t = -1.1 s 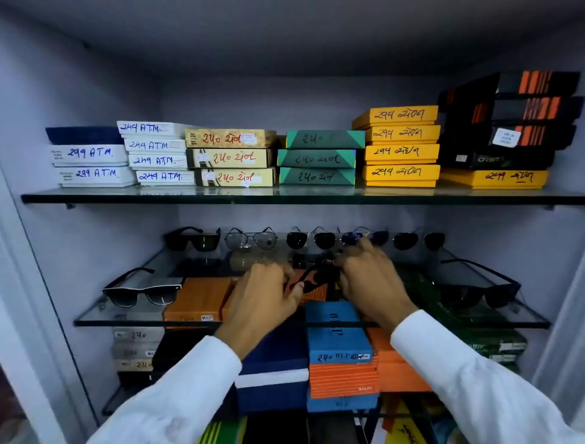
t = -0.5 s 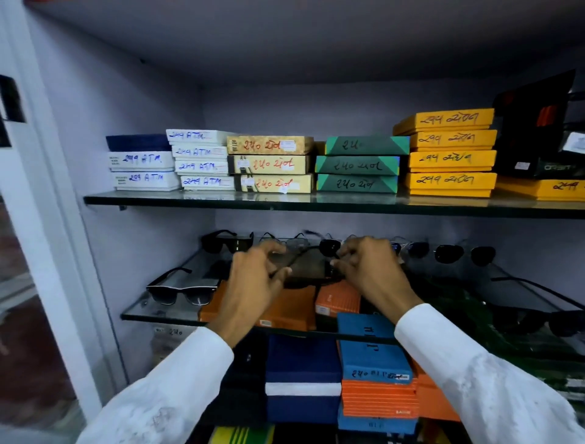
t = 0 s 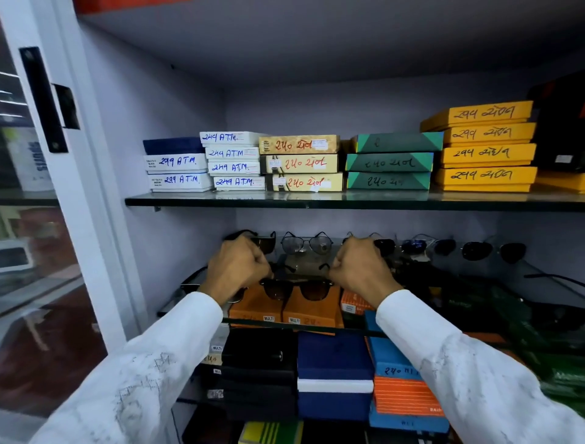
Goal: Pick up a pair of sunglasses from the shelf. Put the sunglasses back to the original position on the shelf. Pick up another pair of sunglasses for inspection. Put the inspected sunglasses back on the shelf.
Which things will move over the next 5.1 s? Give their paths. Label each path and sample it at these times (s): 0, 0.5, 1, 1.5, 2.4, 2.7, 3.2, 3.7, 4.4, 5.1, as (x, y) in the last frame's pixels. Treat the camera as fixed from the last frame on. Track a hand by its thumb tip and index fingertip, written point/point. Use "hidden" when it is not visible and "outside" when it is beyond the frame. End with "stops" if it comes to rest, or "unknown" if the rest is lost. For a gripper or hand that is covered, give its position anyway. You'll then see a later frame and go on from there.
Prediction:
dark rectangular sunglasses with gradient lenses: hidden hidden (400, 269) (393, 274) (391, 285) (387, 283) (383, 289) (381, 300) stops
thin-framed dark sunglasses: hidden hidden hidden hidden hidden hidden hidden hidden (425, 266) (465, 277)
left hand: (271, 270)/(268, 270) (276, 274)/(266, 271) (361, 260)/(353, 265) (374, 236)/(379, 230) (360, 255)/(365, 254) (351, 249)/(353, 246) (350, 264)/(348, 265) (355, 277)/(346, 279) (394, 249)/(392, 246) (428, 259)/(422, 261)
right hand: (327, 271)/(333, 271) (320, 275)/(338, 279) (421, 279)/(427, 273) (415, 283)/(410, 274) (424, 265)/(409, 262) (394, 270)/(406, 273) (410, 269)/(420, 277) (402, 278)/(420, 289) (450, 261)/(442, 251) (503, 259)/(505, 258)

